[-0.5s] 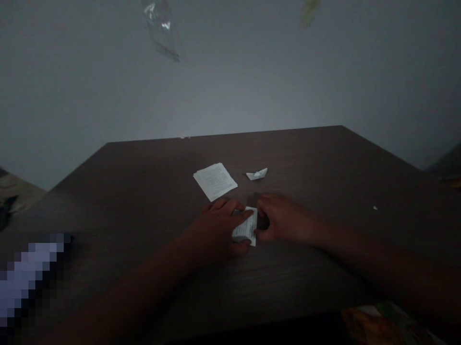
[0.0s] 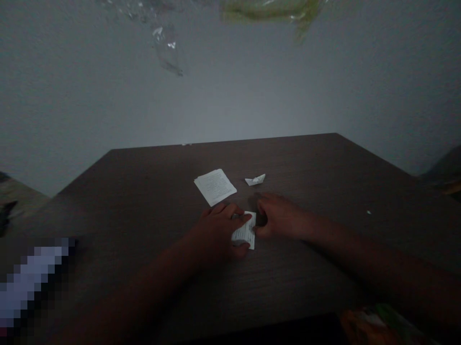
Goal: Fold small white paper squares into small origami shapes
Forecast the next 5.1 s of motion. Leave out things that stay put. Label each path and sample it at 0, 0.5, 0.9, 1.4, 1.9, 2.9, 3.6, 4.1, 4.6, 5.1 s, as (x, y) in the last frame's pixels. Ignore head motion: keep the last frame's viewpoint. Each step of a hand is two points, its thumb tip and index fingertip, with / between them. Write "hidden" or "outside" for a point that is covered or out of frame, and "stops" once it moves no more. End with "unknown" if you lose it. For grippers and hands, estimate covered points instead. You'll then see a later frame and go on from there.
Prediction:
folded white lined paper: (245, 231) (245, 230) (245, 231) (244, 230) (243, 229) (247, 228) (247, 228) (246, 226) (247, 223) (244, 222)
left hand: (243, 246)/(250, 219) (242, 246)/(251, 219) (242, 246)/(251, 218) (241, 246)/(250, 218) (242, 245)/(249, 218) (238, 245)/(248, 226) (235, 233)/(246, 228) (229, 223)/(245, 225) (232, 228)/(241, 232) (227, 228)/(234, 231)
right hand: (254, 230)/(260, 219) (254, 242)/(256, 227) (255, 221)/(260, 213) (255, 219)/(259, 211) (256, 211)/(257, 208) (252, 231)/(250, 228) (248, 253)/(246, 225) (249, 242)/(249, 228) (252, 241)/(252, 230) (248, 216)/(251, 219)

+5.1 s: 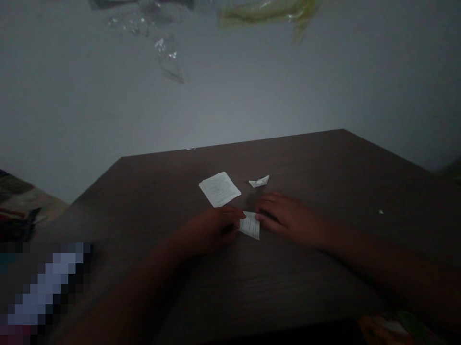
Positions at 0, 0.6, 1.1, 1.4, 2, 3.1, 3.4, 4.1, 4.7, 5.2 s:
folded white lined paper: (249, 224) (244, 219) (242, 221) (242, 220) (247, 230) (252, 237) stops
left hand: (233, 231)/(240, 233) (235, 234)/(242, 237) (236, 210)/(237, 216) (236, 210)/(237, 210) (242, 238)/(247, 224) (245, 243)/(252, 225) (245, 243)/(253, 224) (244, 247)/(254, 227) stops
right hand: (253, 218)/(257, 222) (257, 215)/(255, 220) (253, 224)/(258, 231) (251, 224)/(257, 231) (260, 236)/(263, 236) (262, 229)/(264, 225) (261, 215)/(264, 212) (270, 259)/(274, 249) (265, 228)/(271, 220) (263, 236)/(272, 229)

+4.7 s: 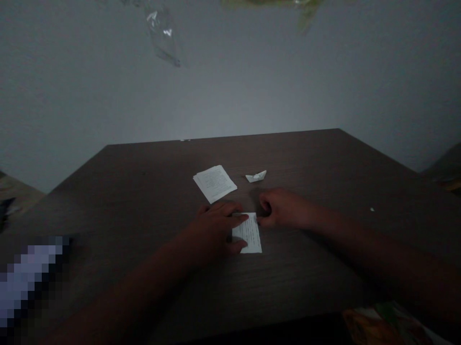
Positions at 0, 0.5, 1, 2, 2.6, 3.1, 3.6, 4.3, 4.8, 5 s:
folded white lined paper: (247, 233) (248, 233) (247, 235) (248, 233) (242, 219) (244, 220) (244, 219) stops
left hand: (238, 243)/(248, 219) (239, 243)/(248, 220) (238, 245)/(248, 221) (239, 242)/(248, 220) (229, 224)/(240, 222) (230, 229)/(244, 226) (231, 230)/(237, 225) (237, 231)/(239, 224) (236, 231)/(239, 230) (233, 227)/(241, 227)
right hand: (259, 223)/(266, 215) (258, 231)/(267, 224) (259, 218)/(266, 212) (256, 213)/(258, 211) (254, 214)/(255, 213) (253, 216)/(254, 217) (261, 229)/(255, 222) (255, 219)/(253, 220) (258, 215)/(253, 218) (255, 216)/(247, 218)

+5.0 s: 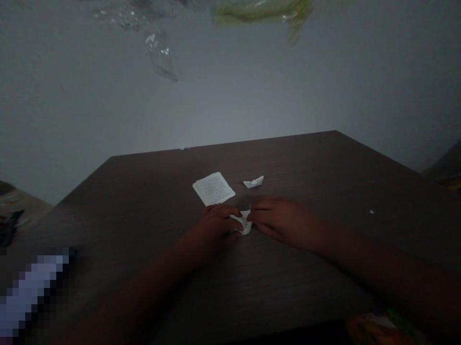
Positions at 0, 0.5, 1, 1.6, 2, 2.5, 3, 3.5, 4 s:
left hand: (233, 234)/(242, 233) (236, 236)/(251, 230) (229, 229)/(240, 231) (228, 228)/(240, 236) (226, 232)/(237, 238) (225, 230)/(240, 236) (227, 224)/(239, 214) (229, 225)/(240, 215) (238, 228)/(242, 223)
right hand: (254, 222)/(247, 224) (251, 225)/(242, 230) (251, 228)/(244, 232) (252, 231)/(244, 236) (249, 232)/(243, 235) (247, 231)/(241, 233) (249, 239)/(245, 242) (247, 238)/(244, 242) (247, 238)/(241, 242)

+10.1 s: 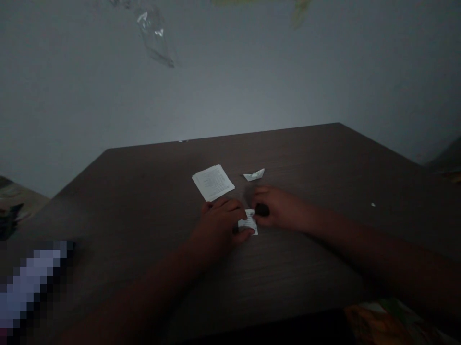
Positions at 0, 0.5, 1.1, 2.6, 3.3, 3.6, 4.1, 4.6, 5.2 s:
left hand: (246, 231)/(246, 225) (248, 231)/(251, 219) stops
right hand: (253, 219)/(252, 216) (255, 222)/(253, 212) (258, 235)/(253, 213) (261, 234)/(259, 214) (256, 218)/(258, 203) (255, 214)/(259, 201) (257, 221)/(258, 207) (258, 235)/(258, 217) (257, 219)/(260, 206)

